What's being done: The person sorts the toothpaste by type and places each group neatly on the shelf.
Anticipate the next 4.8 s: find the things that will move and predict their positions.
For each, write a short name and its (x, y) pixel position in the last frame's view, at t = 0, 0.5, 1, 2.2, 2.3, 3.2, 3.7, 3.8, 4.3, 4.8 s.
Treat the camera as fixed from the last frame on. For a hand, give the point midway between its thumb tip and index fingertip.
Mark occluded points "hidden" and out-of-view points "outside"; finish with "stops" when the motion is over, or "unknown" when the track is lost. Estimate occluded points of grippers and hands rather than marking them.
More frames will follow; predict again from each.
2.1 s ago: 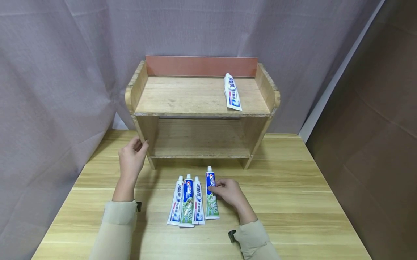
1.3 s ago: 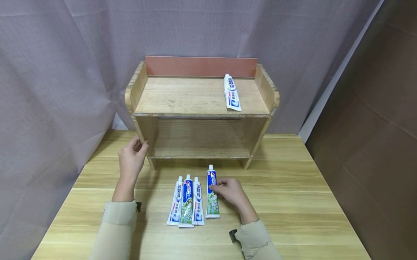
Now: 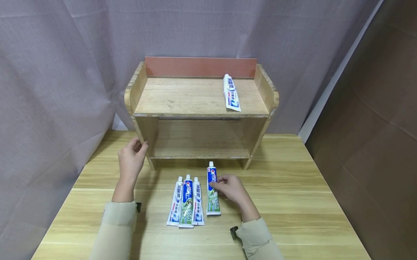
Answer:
blue and green toothpaste tube: (212, 189) (214, 186) (214, 185) (214, 180) (214, 179) (217, 168) (219, 157) (219, 156) (220, 151) (221, 147)
right hand: (220, 183) (221, 181) (221, 180) (221, 175) (221, 174) (224, 164) (226, 152) (226, 152) (227, 147) (228, 142)

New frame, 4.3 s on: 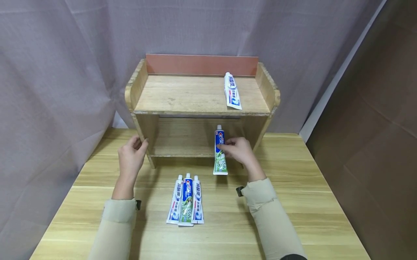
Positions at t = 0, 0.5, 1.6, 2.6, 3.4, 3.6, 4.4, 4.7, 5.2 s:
blue and green toothpaste tube: (220, 150) (221, 146) (223, 140) stops
right hand: (227, 146) (229, 141) (232, 136) (232, 133) (233, 133) (232, 134) (233, 136) (235, 139) (236, 144)

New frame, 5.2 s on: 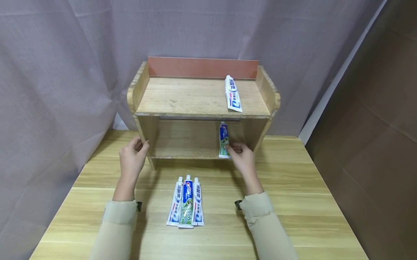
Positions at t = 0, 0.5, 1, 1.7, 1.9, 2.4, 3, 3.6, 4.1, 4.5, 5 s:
right hand: (236, 145) (237, 145) (238, 147) (236, 153) (235, 155) (232, 160) (225, 165) (214, 173) (206, 186) (204, 190) (204, 192)

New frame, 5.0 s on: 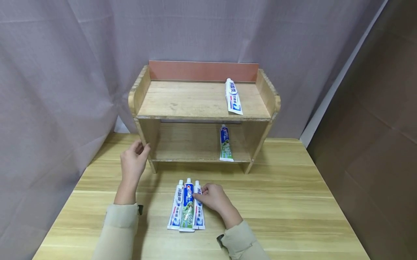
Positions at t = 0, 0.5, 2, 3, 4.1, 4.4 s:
white toothpaste tube: (199, 206) (199, 206) (201, 203) (202, 201) (206, 194) (207, 193)
right hand: (204, 194) (206, 196) (208, 193) (209, 190) (213, 183) (213, 182)

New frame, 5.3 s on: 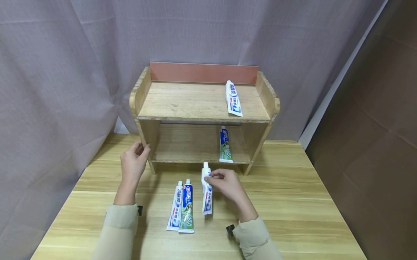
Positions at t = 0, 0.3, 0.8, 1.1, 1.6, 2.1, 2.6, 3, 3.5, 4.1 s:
white toothpaste tube: (207, 188) (207, 185) (206, 180) (206, 178) (206, 177) (206, 176) (206, 173) (205, 170) (205, 165) (206, 158)
right hand: (214, 178) (214, 175) (213, 169) (212, 167) (213, 166) (212, 166) (212, 163) (212, 159) (212, 154) (213, 148)

